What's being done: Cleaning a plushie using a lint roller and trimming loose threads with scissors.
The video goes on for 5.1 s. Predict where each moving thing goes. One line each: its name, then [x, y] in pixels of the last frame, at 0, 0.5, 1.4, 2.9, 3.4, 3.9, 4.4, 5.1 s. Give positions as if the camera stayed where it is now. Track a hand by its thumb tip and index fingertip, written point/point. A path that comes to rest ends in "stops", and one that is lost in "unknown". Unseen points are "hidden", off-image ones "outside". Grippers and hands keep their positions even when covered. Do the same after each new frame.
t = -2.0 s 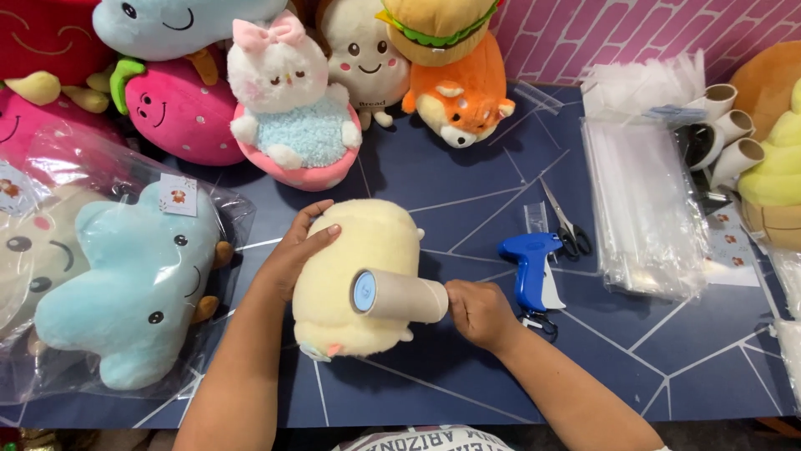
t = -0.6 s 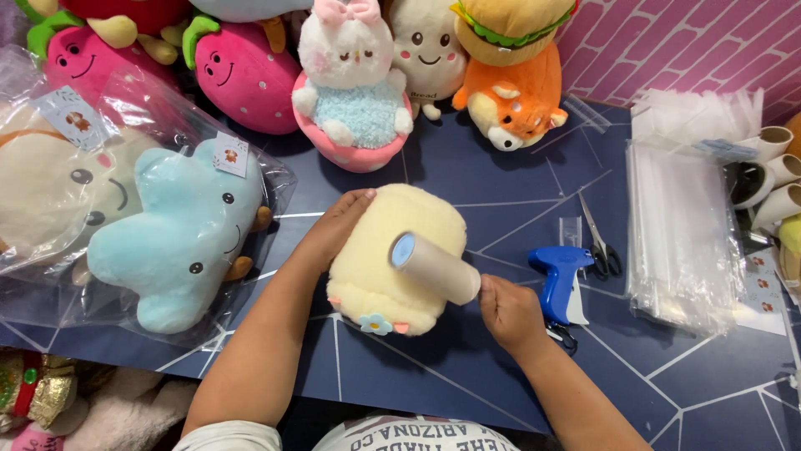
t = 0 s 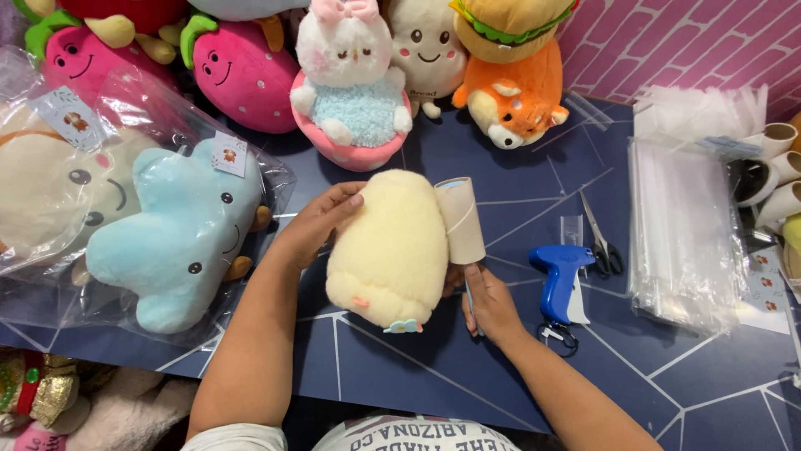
pale yellow plushie: [388, 251] [383, 258] [387, 250] [393, 241] [419, 240] [390, 249] [412, 245] [390, 278]
lint roller with blue handle: [463, 232] [451, 254] [410, 319] [453, 277] [476, 220] [457, 260] [481, 223] [453, 290]
left hand: [361, 196]/[366, 185] [379, 214]/[383, 174] [375, 211]/[381, 173] [370, 199]/[369, 177] [384, 209]/[367, 161] [370, 196]/[367, 168] [380, 199]/[378, 184] [383, 202]/[374, 190]
right hand: [471, 257]/[456, 306] [470, 281]/[475, 289] [442, 326]/[445, 322] [484, 286]/[473, 292] [489, 250]/[480, 284] [482, 278]/[477, 291] [498, 257]/[485, 281] [480, 294]/[481, 311]

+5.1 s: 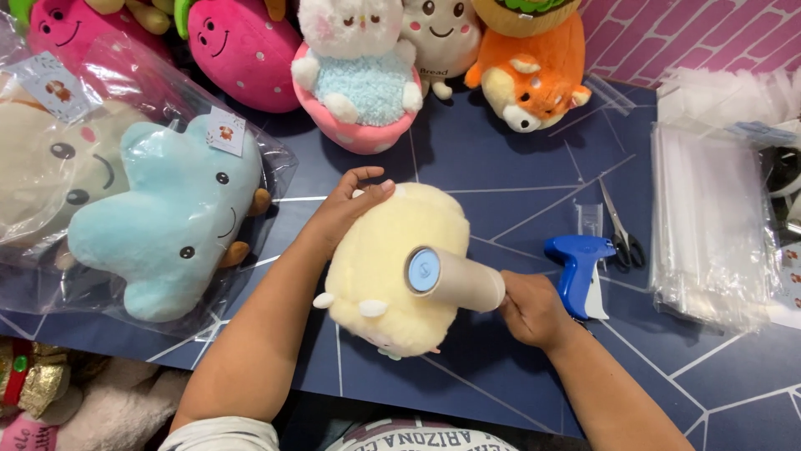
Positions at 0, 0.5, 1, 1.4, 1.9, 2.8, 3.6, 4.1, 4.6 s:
pale yellow plushie: [397, 268] [383, 268] [385, 269] [387, 264] [388, 262] [394, 266] [394, 252] [392, 256] [392, 259]
lint roller with blue handle: [464, 282] [448, 265] [449, 277] [464, 242] [453, 256] [481, 243] [468, 228] [462, 238] [460, 240]
left hand: [390, 185]/[380, 174] [386, 187]/[381, 177] [385, 185]/[380, 173] [383, 180]/[374, 171] [384, 179]/[374, 172] [370, 190]/[356, 206] [383, 185]/[383, 178] [386, 189]/[382, 181] [386, 190]/[382, 184]
right hand: [494, 286]/[494, 305] [485, 286]/[481, 294] [491, 292]/[486, 298] [496, 270]/[489, 273] [490, 282]/[483, 284] [511, 268]/[491, 285] [496, 263]/[494, 267] [491, 272]/[490, 266] [488, 276]/[488, 262]

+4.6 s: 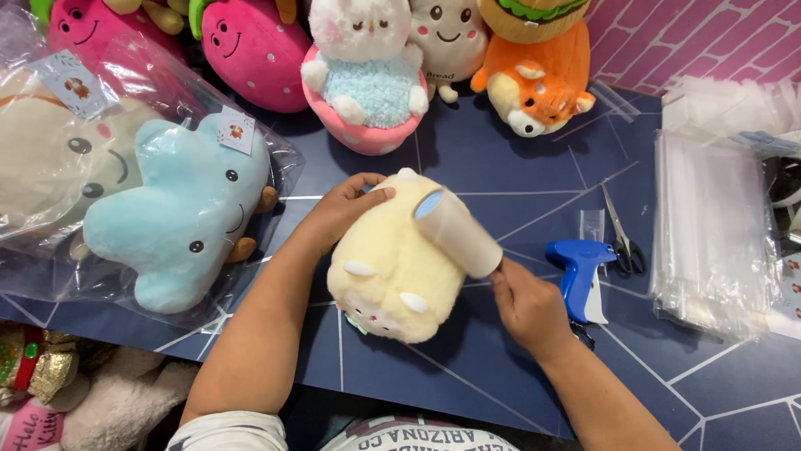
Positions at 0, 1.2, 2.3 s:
pale yellow plushie: [397, 257] [403, 256] [464, 241]
lint roller with blue handle: [464, 241] [493, 218] [575, 210]
left hand: [393, 189]/[389, 184] [386, 193]/[391, 181] [419, 230]/[424, 193]
right hand: [490, 276]/[491, 263] [511, 252]/[482, 270] [565, 255]/[528, 244]

